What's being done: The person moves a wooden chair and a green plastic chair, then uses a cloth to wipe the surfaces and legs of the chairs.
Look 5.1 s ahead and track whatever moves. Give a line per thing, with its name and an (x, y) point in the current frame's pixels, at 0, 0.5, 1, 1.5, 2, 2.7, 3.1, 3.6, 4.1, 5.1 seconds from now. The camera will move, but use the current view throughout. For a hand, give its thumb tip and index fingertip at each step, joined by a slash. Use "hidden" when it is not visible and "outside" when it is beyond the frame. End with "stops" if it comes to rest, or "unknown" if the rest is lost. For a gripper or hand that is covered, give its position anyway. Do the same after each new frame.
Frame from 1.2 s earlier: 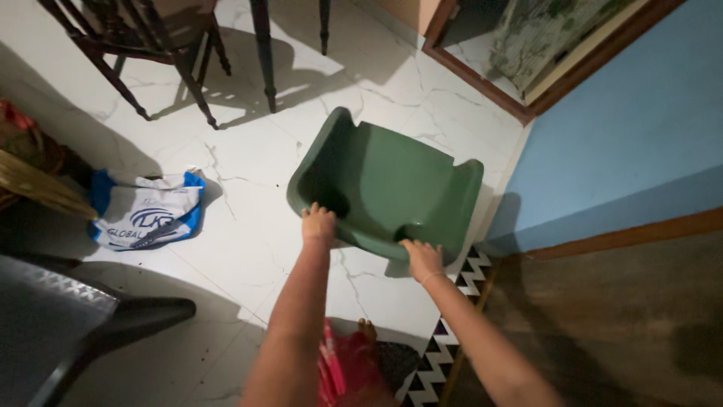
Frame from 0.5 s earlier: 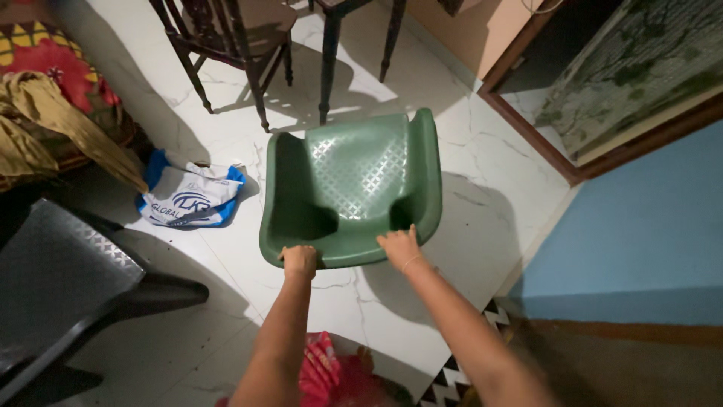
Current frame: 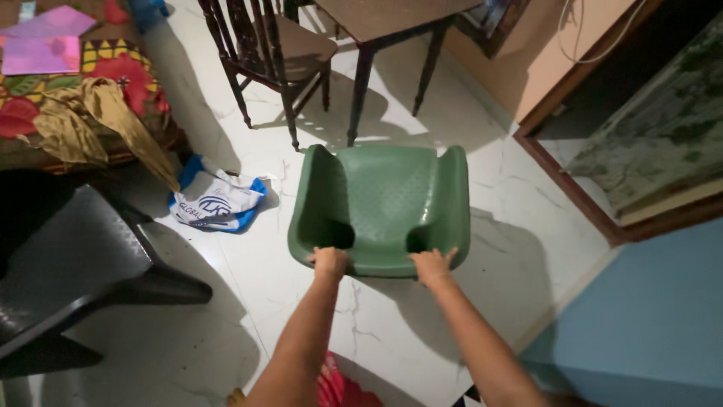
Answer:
green plastic chair: (382, 210) (435, 212) (452, 206) (468, 214) (464, 207) (408, 169) (371, 162) (381, 160) (425, 173) (444, 134)
left hand: (339, 260)/(335, 260) (400, 251)/(393, 246) (402, 248)/(397, 238) (411, 238)/(408, 229) (400, 243)/(399, 231) (370, 224)/(367, 222) (347, 239)/(349, 231) (357, 229)/(356, 226) (395, 220)/(388, 218) (418, 170)/(414, 167)
right hand: (424, 275)/(411, 258) (477, 274)/(465, 261) (476, 285)/(470, 266) (469, 298)/(469, 279) (441, 305)/(448, 279) (441, 237)/(434, 227) (421, 210)/(415, 206) (429, 202)/(422, 202) (469, 220)/(459, 215) (492, 190)/(481, 177)

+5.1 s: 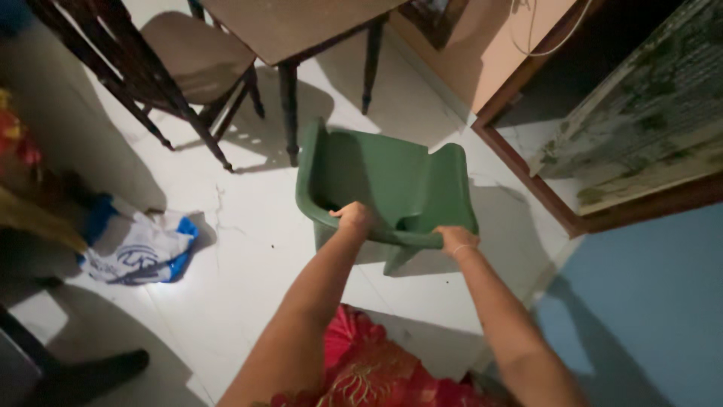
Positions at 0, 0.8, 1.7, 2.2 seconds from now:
green plastic chair: (384, 190) (382, 137) (394, 136) (399, 137)
left hand: (362, 225)/(357, 221) (346, 189)/(344, 182) (367, 213)/(364, 206) (326, 202)/(328, 197)
right hand: (444, 248)/(431, 231) (454, 158)/(445, 159) (464, 166)/(452, 152) (371, 121)/(358, 97)

